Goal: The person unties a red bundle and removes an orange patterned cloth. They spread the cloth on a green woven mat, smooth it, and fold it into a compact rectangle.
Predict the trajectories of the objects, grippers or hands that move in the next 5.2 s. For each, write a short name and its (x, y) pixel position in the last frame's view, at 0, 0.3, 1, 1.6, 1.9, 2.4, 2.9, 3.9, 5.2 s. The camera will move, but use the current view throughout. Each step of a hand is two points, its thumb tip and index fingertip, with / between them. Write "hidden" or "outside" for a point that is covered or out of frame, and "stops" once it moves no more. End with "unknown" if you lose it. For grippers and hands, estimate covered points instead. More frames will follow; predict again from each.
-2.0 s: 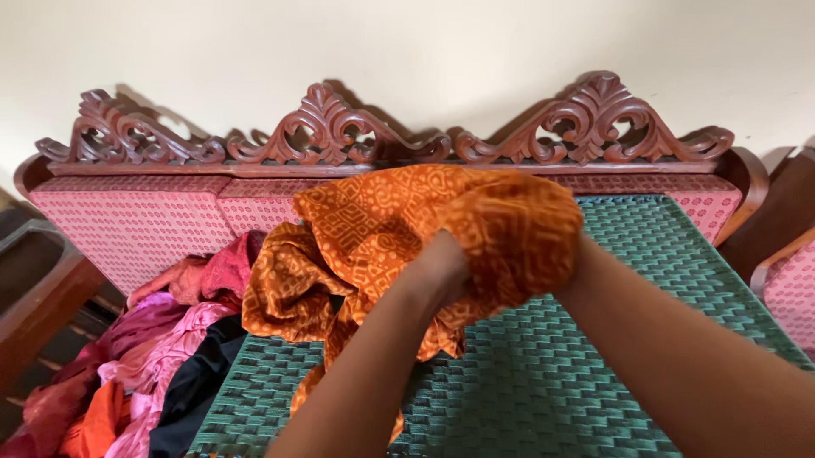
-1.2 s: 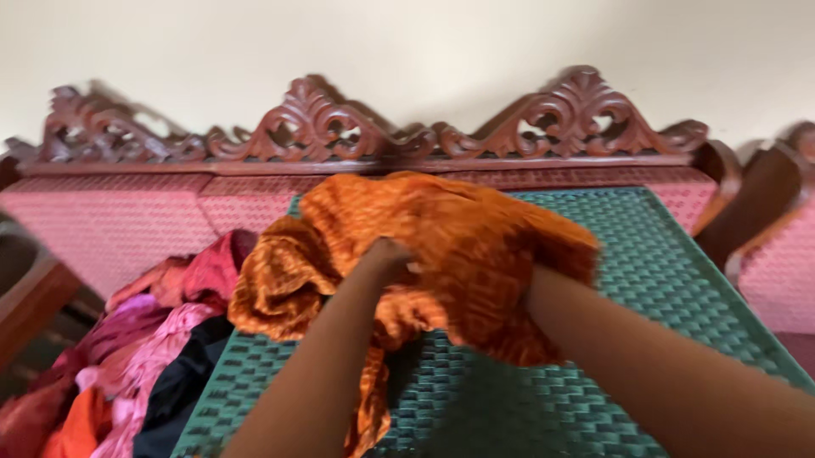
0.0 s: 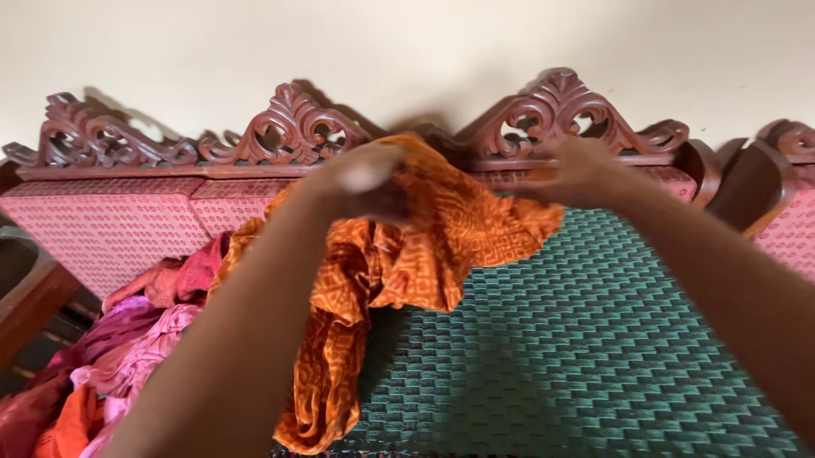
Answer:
orange patterned cloth: (407, 248) (399, 258) (401, 265) (442, 252) (453, 249) (445, 213) (449, 220) (438, 228) (434, 242)
left hand: (410, 156)/(426, 167) (455, 181)/(467, 183) (368, 286)/(395, 257) (478, 314)/(494, 282) (328, 277)/(338, 261) (315, 177)/(293, 144) (253, 172)/(268, 178) (278, 296)/(252, 292) (251, 254)/(255, 238)
right hand: (511, 194)/(519, 174) (461, 204)/(453, 194) (554, 110)/(531, 112) (543, 291)/(528, 233) (612, 186)/(593, 182) (602, 188)/(592, 187) (632, 210)/(628, 215) (596, 232)/(597, 208) (580, 240)/(577, 229)

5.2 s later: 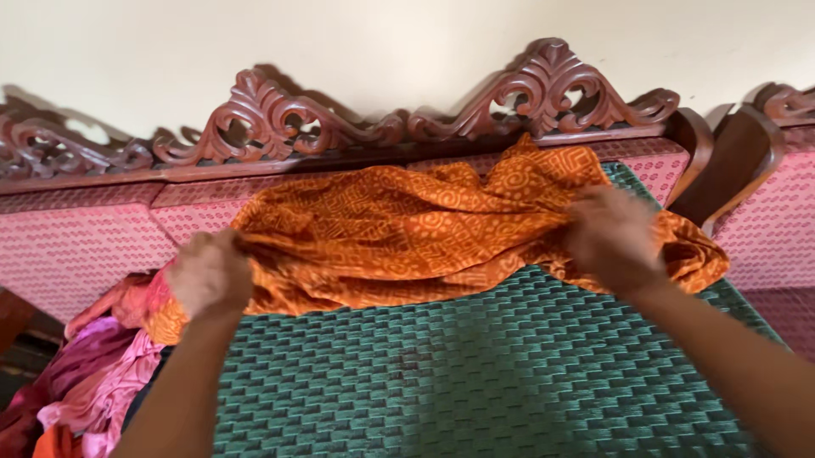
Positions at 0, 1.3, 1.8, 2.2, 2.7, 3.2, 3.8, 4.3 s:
orange patterned cloth: (427, 232) (398, 199) (437, 233) (433, 209) (416, 220) (398, 218) (425, 218) (408, 239)
left hand: (230, 256)/(233, 238) (153, 160)/(148, 160) (256, 282)/(239, 274) (240, 242)/(244, 278) (190, 258)/(208, 258) (31, 334)/(42, 327) (274, 296)/(265, 292) (158, 276)/(149, 280)
right hand: (579, 221)/(574, 210) (598, 173)/(598, 159) (526, 230)/(504, 183) (414, 288)/(415, 258) (460, 214)/(458, 220) (490, 184)/(481, 185) (395, 290)/(398, 256) (473, 116)/(455, 122)

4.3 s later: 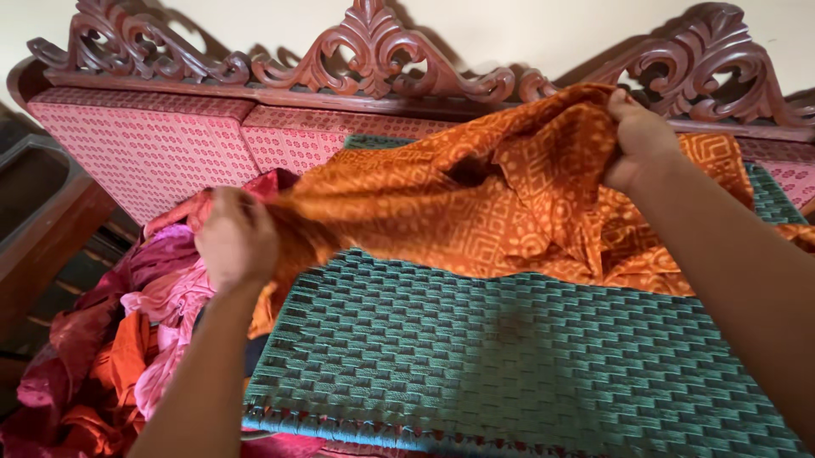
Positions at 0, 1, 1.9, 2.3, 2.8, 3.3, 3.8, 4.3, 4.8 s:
orange patterned cloth: (509, 210) (522, 195) (531, 204) (519, 203) (526, 200) (538, 194) (539, 176) (567, 196) (564, 176)
left hand: (255, 199)/(245, 202) (276, 154)/(277, 146) (265, 189)/(256, 176) (210, 152)/(181, 136) (455, 236)/(449, 235) (480, 154)/(485, 147) (508, 160)/(497, 152) (541, 179)/(542, 155) (448, 178)/(434, 194)
right hand: (615, 85)/(589, 89) (593, 238)/(577, 220) (637, 182)/(637, 180) (639, 159)/(647, 146) (548, 221)/(545, 219) (603, 149)/(596, 143) (575, 137)/(591, 138) (562, 164)/(561, 144) (665, 108)/(670, 98)

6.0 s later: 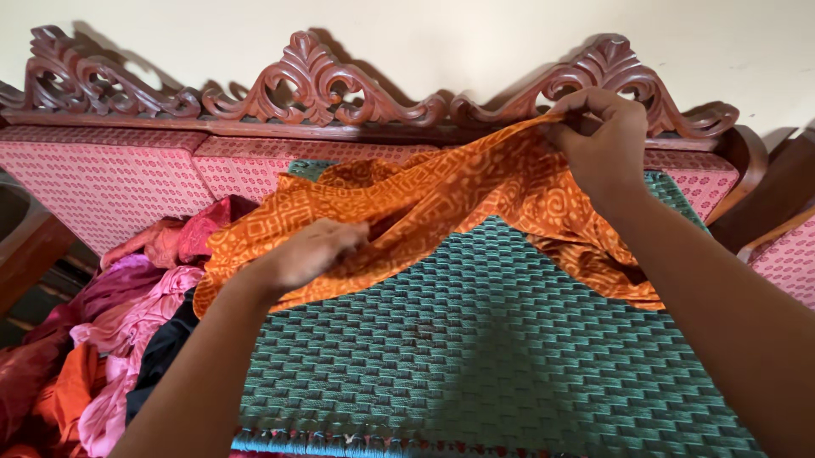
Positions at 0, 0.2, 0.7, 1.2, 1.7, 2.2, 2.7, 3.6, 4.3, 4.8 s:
orange patterned cloth: (458, 193) (455, 196) (489, 182) (465, 192) (462, 186) (479, 182) (493, 179) (496, 175) (530, 181) (517, 232)
left hand: (370, 232)/(363, 256) (388, 234)/(391, 232) (481, 192)/(475, 195) (407, 210)/(402, 210) (371, 138)/(370, 152) (433, 217)/(424, 217) (420, 198)/(409, 182) (361, 103)/(370, 88) (321, 207)/(325, 201) (252, 270)/(243, 248)
right hand: (548, 126)/(551, 116) (553, 125)/(558, 111) (553, 117)/(558, 104) (560, 110)/(570, 100) (576, 118)/(587, 116) (588, 99)/(598, 87) (620, 86)/(657, 78) (699, 25)/(640, 64) (669, 218)/(674, 198) (683, 328)/(693, 313)

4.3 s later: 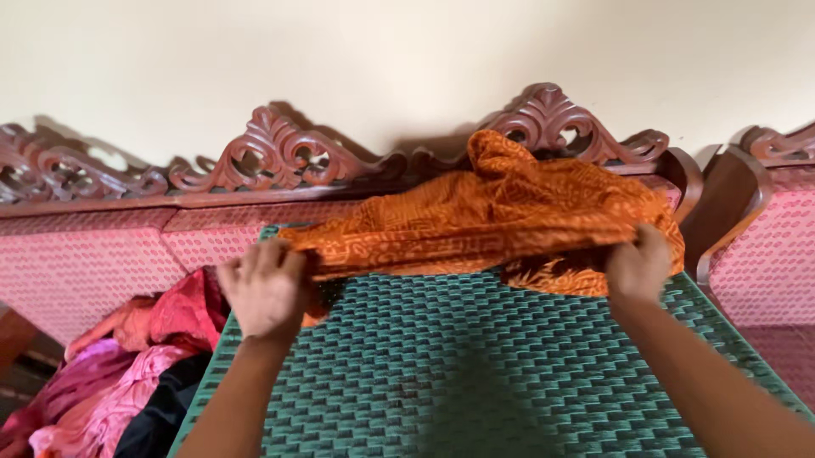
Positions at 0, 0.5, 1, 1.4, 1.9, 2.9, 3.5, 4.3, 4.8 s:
orange patterned cloth: (490, 223) (486, 270) (487, 263) (488, 268) (463, 278) (440, 265) (429, 279) (392, 302) (371, 293)
left hand: (295, 271)/(298, 264) (228, 342)/(218, 321) (290, 330)/(260, 336) (358, 327)/(299, 304) (285, 335)/(282, 341) (178, 373)/(154, 371) (195, 389)/(166, 412) (203, 400)/(202, 390) (192, 398)/(205, 388)
right hand: (621, 240)/(621, 222) (656, 342)/(662, 326) (394, 361)/(389, 319) (380, 273)/(377, 276) (441, 201)/(457, 210) (303, 282)/(315, 276) (275, 378)/(283, 352) (193, 395)/(204, 364) (180, 353)/(176, 344)

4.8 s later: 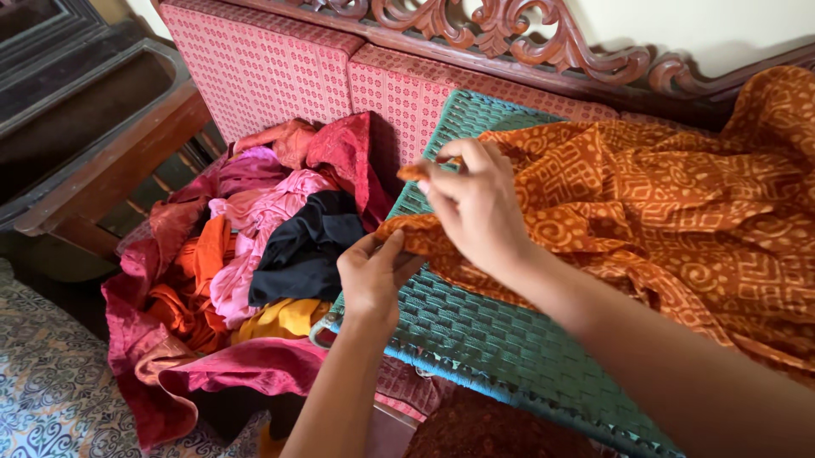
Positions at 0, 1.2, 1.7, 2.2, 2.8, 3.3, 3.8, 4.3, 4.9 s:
orange patterned cloth: (643, 216) (680, 245) (699, 257) (690, 292) (700, 254) (660, 267) (648, 265) (667, 249) (659, 259)
left hand: (398, 231)/(406, 228) (327, 203)/(332, 201) (328, 214)/(325, 215) (326, 264)/(327, 274) (538, 280)/(522, 215) (496, 167)/(460, 151) (491, 170)/(470, 146) (456, 44)/(472, 20) (525, 172)/(492, 129)
right hand: (428, 188)/(428, 179) (685, 311)/(691, 271) (774, 387)/(806, 368) outside (631, 299)/(649, 234) (660, 198)/(655, 180) (673, 218)/(678, 199) (708, 190)/(719, 165) (601, 118)/(594, 124)

